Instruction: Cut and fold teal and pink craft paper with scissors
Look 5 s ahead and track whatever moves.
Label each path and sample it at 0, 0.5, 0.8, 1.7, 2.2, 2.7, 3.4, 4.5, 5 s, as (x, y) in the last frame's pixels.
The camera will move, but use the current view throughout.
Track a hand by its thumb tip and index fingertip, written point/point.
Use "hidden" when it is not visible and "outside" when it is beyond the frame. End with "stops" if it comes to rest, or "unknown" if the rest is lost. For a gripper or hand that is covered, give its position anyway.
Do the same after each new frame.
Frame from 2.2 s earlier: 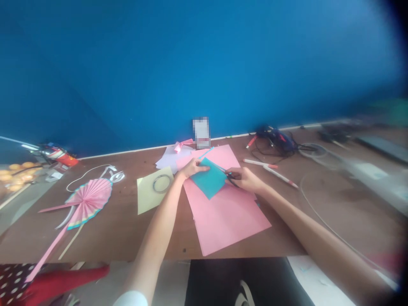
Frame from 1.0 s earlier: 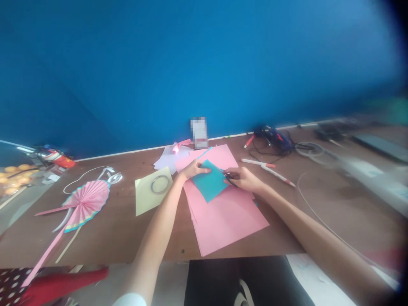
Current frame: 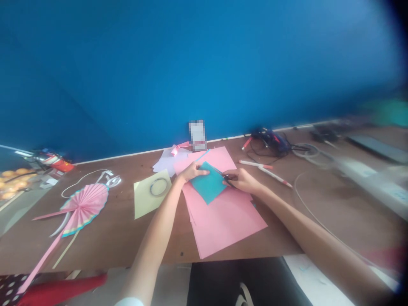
teal paper square: (209, 183) (209, 183) (209, 185) (214, 190) (215, 187) (216, 173) (206, 168) stops
black-handled scissors: (226, 176) (226, 176) (225, 177) (225, 175) (227, 172) (233, 165) (234, 169) (233, 171) (232, 172)
left hand: (210, 173)/(213, 170) (210, 174)/(213, 171) (211, 175)/(212, 174) (216, 179)/(214, 179) (215, 175)/(212, 176) (210, 169)/(211, 169) (200, 164)/(202, 164) stops
right hand: (225, 182)/(221, 177) (224, 183)/(220, 178) (223, 183)/(219, 178) (223, 182)/(219, 177) (225, 179)/(222, 172) (231, 171)/(228, 164) (233, 175)/(230, 170) (232, 177)/(228, 173) (231, 177)/(227, 173)

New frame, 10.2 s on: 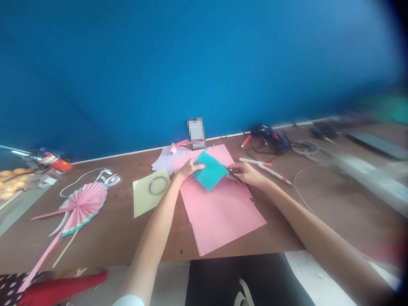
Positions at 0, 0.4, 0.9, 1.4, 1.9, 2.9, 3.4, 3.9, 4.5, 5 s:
teal paper square: (210, 171) (210, 171) (210, 171) (210, 172) (210, 174) (211, 175) (212, 176) (212, 175) (211, 179) (183, 167)
left hand: (205, 166)/(207, 165) (204, 166)/(206, 165) (205, 165)/(207, 165) (204, 162)/(207, 163) (205, 162)/(206, 166) (211, 164)/(211, 167) (212, 163)/(211, 167) (211, 163)/(209, 168) (212, 166)/(208, 171) (182, 155)/(180, 158)
right hand: (228, 176)/(226, 175) (228, 176)/(225, 174) (229, 176)/(226, 174) (229, 177)/(226, 176) (228, 178)/(226, 177) (228, 177)/(225, 175) (228, 177)/(226, 174) (228, 178)/(224, 173) (227, 177)/(224, 173) (231, 167)/(229, 162)

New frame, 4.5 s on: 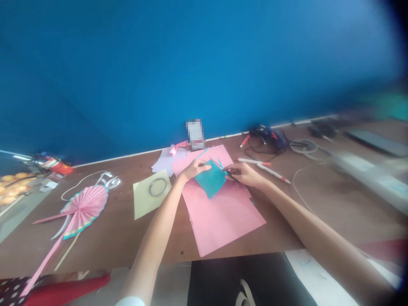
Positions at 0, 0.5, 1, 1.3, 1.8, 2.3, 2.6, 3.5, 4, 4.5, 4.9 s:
teal paper square: (210, 179) (182, 169) (162, 162) (163, 166) stops
black-handled scissors: (229, 171) (233, 164) (234, 156) (233, 158) (234, 160) (233, 161) (237, 155) (237, 156) (233, 156) (236, 157) (232, 160)
bunch of thin teal paper strips: hidden (220, 172) (220, 172) (220, 172) (224, 170) (207, 164) (202, 163) (200, 157) (191, 162) (188, 163) (188, 163)
left hand: (212, 167)/(207, 172) (181, 157)/(180, 159) (156, 159)/(147, 152) (193, 155)/(193, 148) (223, 171)/(225, 163) (204, 163)/(209, 163) (197, 162)/(201, 158) (202, 165)/(209, 163) (205, 164)/(204, 160) (206, 165)/(209, 161) (208, 165)/(211, 162)
right hand: (227, 178)/(223, 174) (230, 168)/(228, 163) (235, 164)/(236, 151) (236, 165)/(233, 154) (236, 165)/(232, 158) (235, 166)/(232, 158) (238, 162)/(240, 151) (238, 162)/(238, 153) (234, 163)/(233, 152) (238, 160)/(238, 148) (233, 166)/(234, 150)

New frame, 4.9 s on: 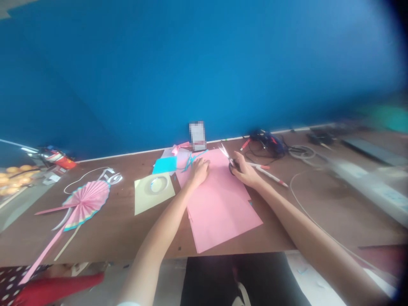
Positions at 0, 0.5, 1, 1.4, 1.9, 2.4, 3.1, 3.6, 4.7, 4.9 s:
black-handled scissors: (231, 162) (229, 164) (229, 166) (241, 160) (234, 166) (233, 165) (245, 157) (236, 164) (228, 160) (228, 160)
bunch of thin teal paper strips: (189, 163) (187, 164) (182, 168) (179, 168) stops
left hand: (209, 166)/(211, 163) (205, 165)/(202, 162) (203, 164)/(198, 160) (200, 164)/(193, 158) (203, 164)/(198, 160) (202, 165)/(199, 162) (195, 163)/(194, 158) (196, 163)/(198, 160) (201, 165)/(201, 159) (202, 165)/(202, 160)
right hand: (232, 168)/(234, 152) (231, 168)/(230, 154) (230, 167)/(228, 156) (242, 158)/(241, 149) (236, 166)/(234, 158) (236, 167)/(234, 161) (248, 160)/(246, 155) (239, 166)/(238, 165) (226, 173)/(226, 172) (225, 173)/(225, 171)

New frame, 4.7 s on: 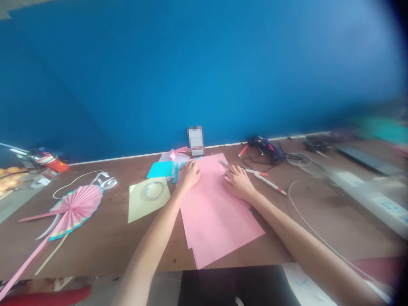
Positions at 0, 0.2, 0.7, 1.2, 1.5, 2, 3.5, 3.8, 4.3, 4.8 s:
pink paper sheet: (211, 195) (212, 193) (215, 193) (218, 190) (223, 173) (223, 171) (227, 167) (223, 154) (221, 154) (224, 161)
left hand: (200, 170)/(199, 165) (200, 170)/(200, 166) (201, 167)/(201, 167) (196, 161)/(196, 159) (198, 161)/(195, 155) (202, 164)/(201, 167) (203, 167)/(203, 165) (199, 164)/(200, 166) (199, 164)/(199, 168) (200, 166)/(198, 173)
right hand: (225, 180)/(225, 179) (224, 179)/(224, 178) (225, 177)/(223, 175) (230, 174)/(227, 173) (243, 163)/(240, 165) (245, 162)/(245, 161) (245, 166)/(243, 163) (239, 165)/(238, 164) (241, 164)/(244, 171) (243, 164)/(245, 169)

